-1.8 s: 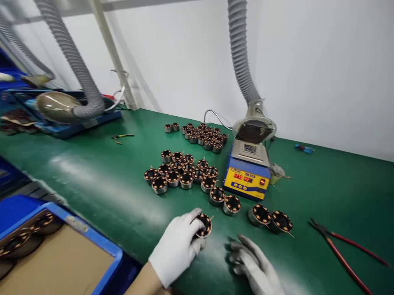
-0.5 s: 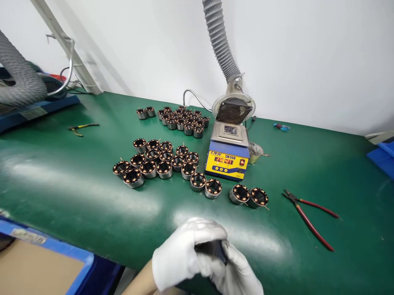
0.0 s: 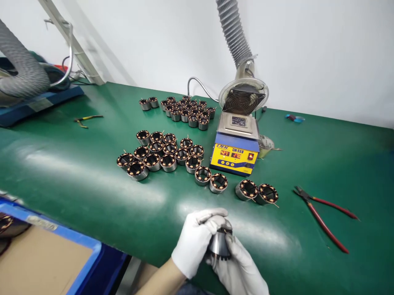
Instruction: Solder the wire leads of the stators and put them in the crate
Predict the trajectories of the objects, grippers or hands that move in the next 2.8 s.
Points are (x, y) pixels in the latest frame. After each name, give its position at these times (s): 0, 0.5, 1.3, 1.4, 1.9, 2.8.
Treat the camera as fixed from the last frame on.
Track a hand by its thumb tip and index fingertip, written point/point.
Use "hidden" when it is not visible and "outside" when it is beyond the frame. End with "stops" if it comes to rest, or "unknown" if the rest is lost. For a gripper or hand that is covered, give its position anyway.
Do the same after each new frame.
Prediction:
left hand: (221, 217)/(224, 214) (226, 265)/(232, 236) (211, 214)/(208, 195) (219, 219)/(219, 207) (208, 218)/(210, 222) (218, 221)/(217, 211)
right hand: (229, 239)/(220, 232) (234, 226)/(209, 231) (206, 244)/(220, 228) (203, 241)/(217, 236) (204, 238)/(213, 232) (203, 241)/(215, 239)

